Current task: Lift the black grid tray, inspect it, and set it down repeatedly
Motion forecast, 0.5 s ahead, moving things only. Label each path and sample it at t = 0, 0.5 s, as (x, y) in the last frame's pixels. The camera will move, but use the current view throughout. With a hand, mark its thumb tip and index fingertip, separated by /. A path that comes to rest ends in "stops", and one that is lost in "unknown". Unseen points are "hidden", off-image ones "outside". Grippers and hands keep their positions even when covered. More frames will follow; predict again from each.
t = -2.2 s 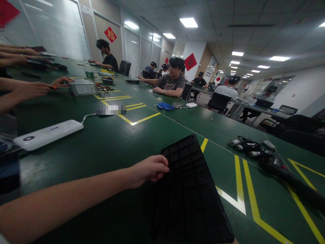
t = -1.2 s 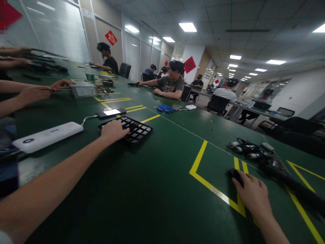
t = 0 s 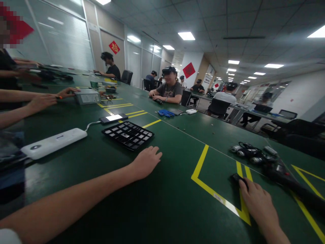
left hand: (159, 163)/(163, 160) (137, 134)/(138, 136)

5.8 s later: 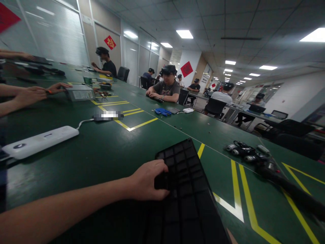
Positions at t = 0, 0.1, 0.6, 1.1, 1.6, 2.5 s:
black grid tray: (184, 193) (174, 169) (127, 135) stops
left hand: (164, 189)/(166, 174) (158, 167)/(157, 158) (128, 133)/(121, 134) (156, 169)/(168, 166) (170, 237)/(188, 211) (128, 133)/(121, 133)

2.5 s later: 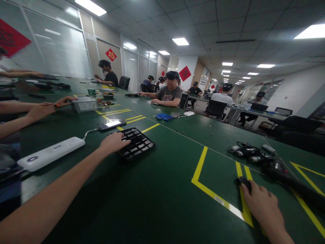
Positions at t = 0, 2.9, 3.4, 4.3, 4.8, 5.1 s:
black grid tray: (133, 143) (190, 206) (190, 204) (142, 148) stops
black plastic stand post: (246, 186) hidden hidden (231, 182) stops
left hand: (132, 141)/(126, 141) (173, 189)/(170, 193) (172, 192)/(172, 182) (141, 146)/(135, 146) (163, 180)/(175, 175) (180, 238)/(194, 213)

